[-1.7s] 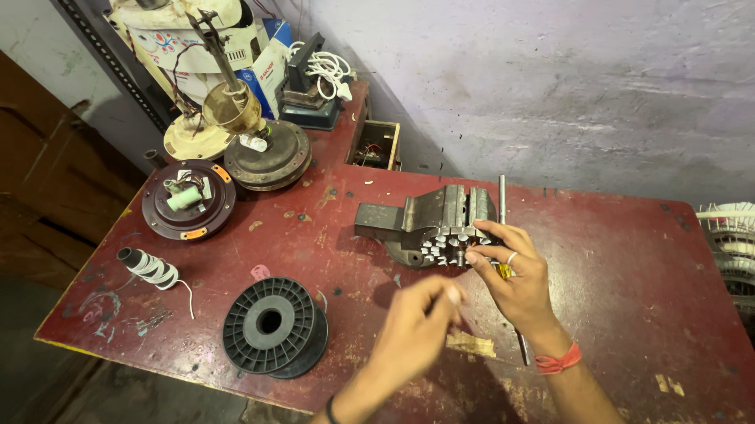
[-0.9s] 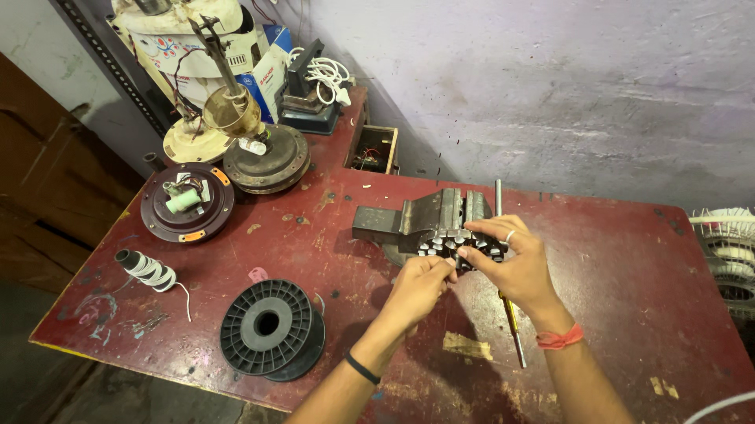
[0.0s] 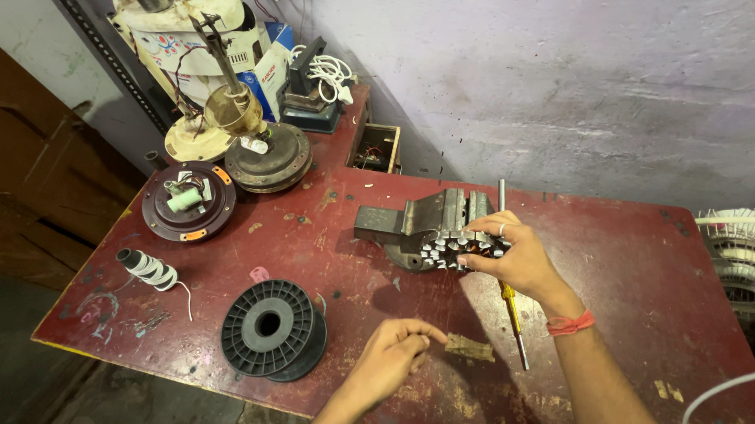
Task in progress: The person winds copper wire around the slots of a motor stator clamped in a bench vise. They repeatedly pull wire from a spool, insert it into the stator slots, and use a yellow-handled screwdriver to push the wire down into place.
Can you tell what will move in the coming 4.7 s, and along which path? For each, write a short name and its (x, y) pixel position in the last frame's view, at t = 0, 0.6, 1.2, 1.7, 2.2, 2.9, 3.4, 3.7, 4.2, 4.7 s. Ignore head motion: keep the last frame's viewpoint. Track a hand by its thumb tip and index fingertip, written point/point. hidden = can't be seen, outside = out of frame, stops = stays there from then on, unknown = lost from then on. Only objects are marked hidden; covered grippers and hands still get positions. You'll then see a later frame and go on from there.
black spool of copper wire: (272, 329) (272, 329) (272, 329) (272, 329) (272, 329) (271, 318) (242, 315) (247, 316) (297, 336) (302, 338)
thin copper wire strand: (444, 337) (446, 355) (457, 361) (444, 335) (454, 316) (472, 361) (513, 344) (510, 363) (446, 397) (442, 325)
left hand: (424, 342)/(444, 344) (422, 380)/(447, 381) (424, 413)/(460, 404) (440, 282)/(453, 283) (444, 413)/(458, 400) (274, 318)/(236, 271) (200, 311)/(210, 295) (240, 323)/(227, 279) (336, 363)/(319, 295) (407, 292)/(394, 290)
right hand: (462, 263)/(466, 234) (463, 258)/(474, 218) (466, 289)/(471, 271) (426, 391)/(420, 380) (467, 295)/(455, 289) (487, 367)/(474, 381) (524, 343)/(522, 357) (522, 366)/(509, 365) outside/(450, 422) (433, 423)/(426, 415)

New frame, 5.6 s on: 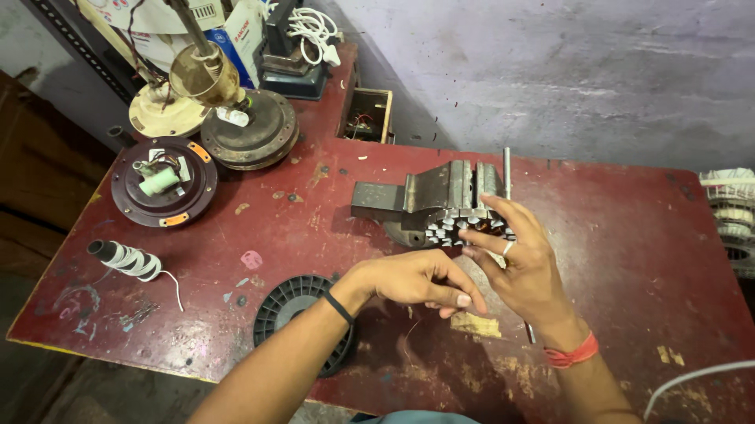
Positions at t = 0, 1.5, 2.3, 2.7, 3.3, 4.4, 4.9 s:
thin copper wire strand: (470, 299) (450, 220) (452, 232) (455, 225) (458, 233) (468, 251) (467, 268)
left hand: (466, 304)/(481, 313) (454, 222)/(446, 232) (456, 237)/(449, 245) (460, 226)/(450, 238) (463, 234)/(452, 242) (469, 258)/(449, 271) (468, 280)/(448, 288)
right hand: (468, 252)/(466, 231) (466, 226)/(468, 202) (474, 238)/(468, 211) (475, 242)/(470, 206) (474, 233)/(471, 206) (472, 236)/(473, 206) (469, 233)/(482, 197)

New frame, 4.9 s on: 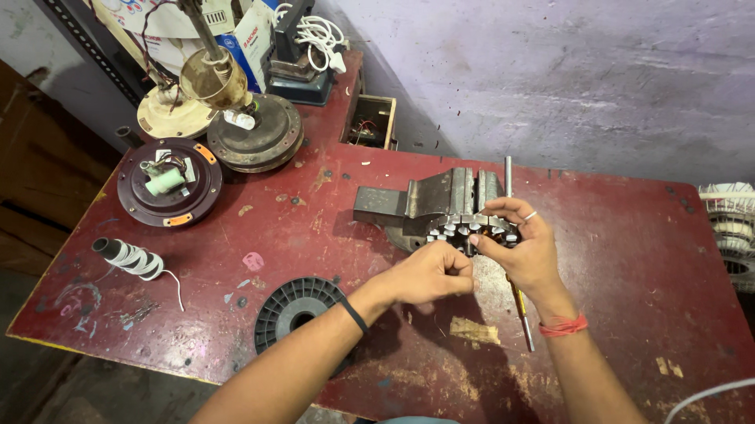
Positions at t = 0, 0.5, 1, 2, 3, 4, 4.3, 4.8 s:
thin copper wire strand: (472, 274) (474, 291) (476, 299) (474, 308) (464, 226) (461, 234) (463, 243) (467, 253)
left hand: (472, 286)/(453, 293) (477, 302)/(454, 308) (476, 305)/(453, 310) (474, 317)/(454, 324) (467, 226)/(463, 246) (462, 236)/(453, 245) (463, 244)/(456, 251) (461, 256)/(448, 263)
right hand: (474, 240)/(487, 206) (474, 238)/(494, 209) (477, 236)/(501, 208) (465, 256)/(468, 238) (476, 240)/(487, 217) (474, 238)/(468, 212) (474, 242)/(470, 217) (475, 244)/(475, 216)

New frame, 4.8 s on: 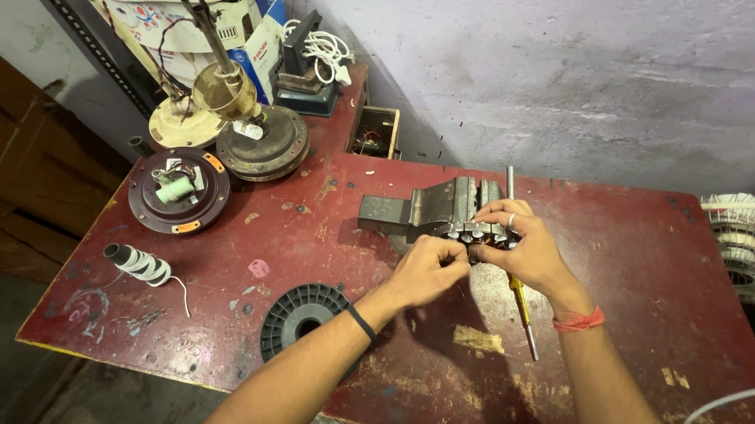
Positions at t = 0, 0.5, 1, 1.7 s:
thin copper wire strand: (468, 261) (471, 268) (471, 274) (471, 287)
left hand: (463, 265)/(449, 272) (468, 271)/(448, 277) (470, 277)/(460, 286) (469, 285)/(466, 295)
right hand: (476, 253)/(476, 225) (478, 246)/(487, 208) (478, 246)/(501, 202) (485, 246)/(508, 216)

